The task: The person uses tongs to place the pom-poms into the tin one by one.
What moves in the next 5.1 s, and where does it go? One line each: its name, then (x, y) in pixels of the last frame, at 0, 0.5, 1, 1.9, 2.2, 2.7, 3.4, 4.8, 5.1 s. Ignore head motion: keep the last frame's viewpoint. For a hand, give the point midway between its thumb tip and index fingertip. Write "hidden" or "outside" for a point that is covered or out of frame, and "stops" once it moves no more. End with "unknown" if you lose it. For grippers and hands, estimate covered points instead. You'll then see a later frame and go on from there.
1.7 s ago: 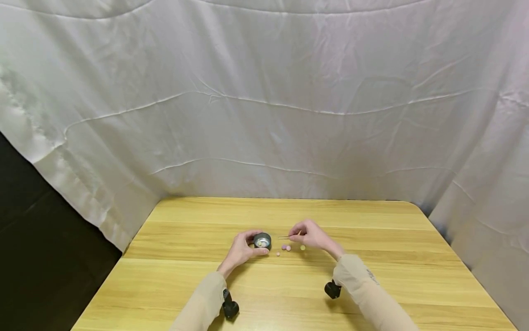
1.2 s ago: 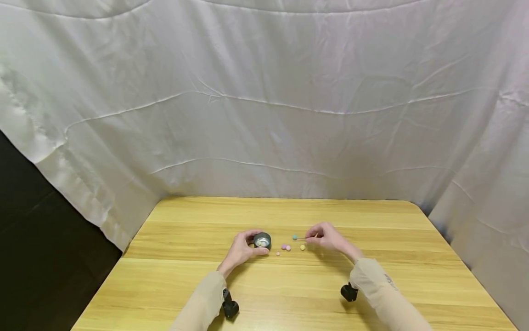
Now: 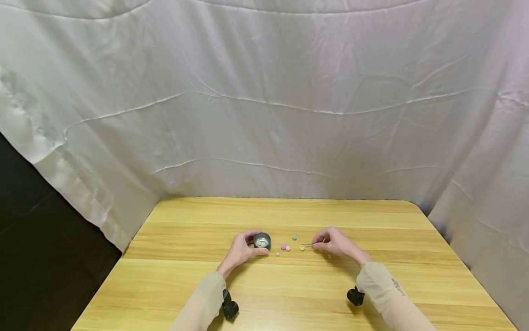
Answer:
small metal tongs: (312, 244) (312, 243) (309, 241) (299, 237) (296, 236) (289, 234) (281, 233) (276, 233) (280, 234)
yellow pom-pom: (303, 247) (301, 247) (298, 245) (288, 242) (285, 240) (278, 238) (270, 237) (261, 239) (261, 239)
right hand: (315, 246) (314, 245) (310, 243) (301, 239) (297, 238) (291, 236) (283, 234) stops

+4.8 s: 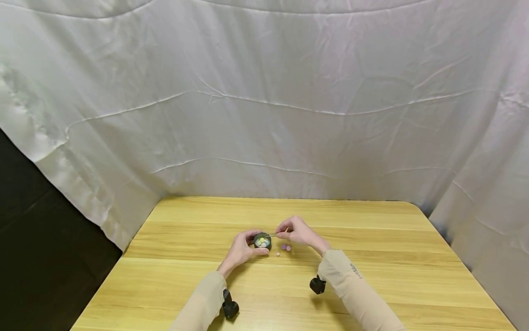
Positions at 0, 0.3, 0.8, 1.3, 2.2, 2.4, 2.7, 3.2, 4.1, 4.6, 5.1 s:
small metal tongs: (277, 234) (281, 234) (291, 237) (298, 240) (300, 243) (300, 243) (300, 243) (299, 242) (297, 240) (294, 238) (288, 236)
pink pom-pom: (288, 248) (288, 248) (288, 248) (288, 248) (288, 248) (288, 248) (288, 248) (288, 247) (285, 243) (283, 241) (276, 239)
right hand: (278, 235) (282, 236) (292, 239) (299, 241) (301, 245) (300, 245) (300, 245) (300, 244) (298, 240) (295, 239) (289, 238)

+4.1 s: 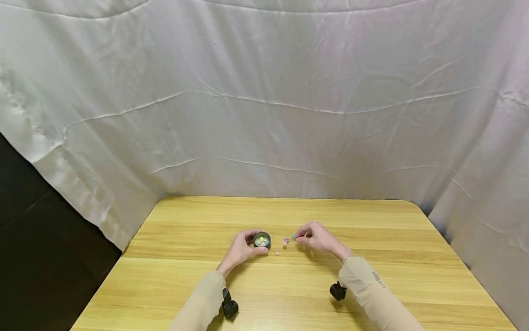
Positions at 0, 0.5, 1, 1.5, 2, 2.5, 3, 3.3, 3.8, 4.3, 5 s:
small metal tongs: (296, 239) (293, 237) (287, 235) (282, 234) (286, 240) (285, 241) (283, 236) (280, 234) (277, 234) (280, 235) (298, 236)
pink pom-pom: (284, 243) (282, 240) (275, 239) (275, 246) (275, 246) (275, 246) (272, 239) (269, 237) (267, 237) (264, 243) hidden
right hand: (297, 240) (294, 239) (288, 237) (284, 235) (287, 242) (286, 242) (283, 236) (281, 235) (278, 235) (281, 236) (300, 238)

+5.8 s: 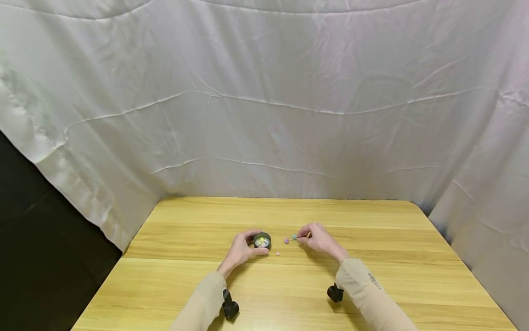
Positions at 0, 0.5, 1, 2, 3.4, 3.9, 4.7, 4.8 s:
small metal tongs: (298, 237) (297, 236) (292, 234) (278, 233) (289, 246) stops
purple pom-pom: (287, 240) (285, 240) (281, 237) (267, 237) hidden hidden hidden hidden
right hand: (299, 240) (299, 238) (294, 235) (280, 235) (292, 247) stops

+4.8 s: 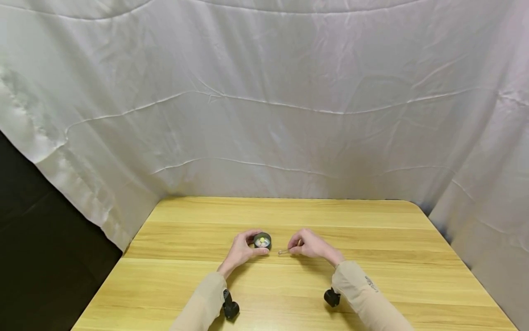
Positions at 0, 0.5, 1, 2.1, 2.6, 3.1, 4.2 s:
small metal tongs: (289, 249) (292, 249) (292, 244) (279, 234) (277, 234) (280, 232) (306, 234)
small peach pom-pom: (279, 253) (282, 251) (282, 248) (270, 237) (267, 236) hidden hidden
right hand: (291, 251) (293, 250) (292, 247) (280, 236) (278, 235) (282, 234) (307, 235)

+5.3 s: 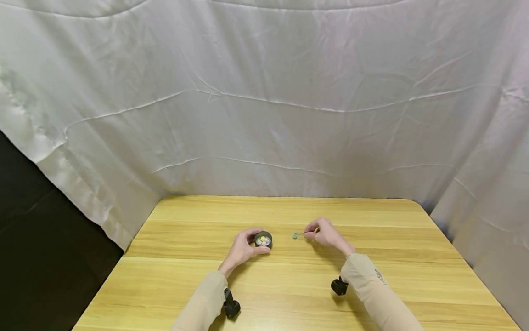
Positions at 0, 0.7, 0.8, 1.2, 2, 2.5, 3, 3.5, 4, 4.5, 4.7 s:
small metal tongs: (305, 233) (301, 232) (300, 232) (295, 232) (287, 232) (283, 233) (280, 233) (279, 232) (283, 232) (303, 234) (312, 235)
teal pom-pom: (294, 236) (290, 233) (289, 233) (284, 233) (277, 234) (272, 234) (269, 235) stops
right hand: (306, 235) (302, 233) (301, 233) (296, 232) (289, 232) (285, 233) (281, 233) (279, 233) (283, 233) (304, 236) (313, 237)

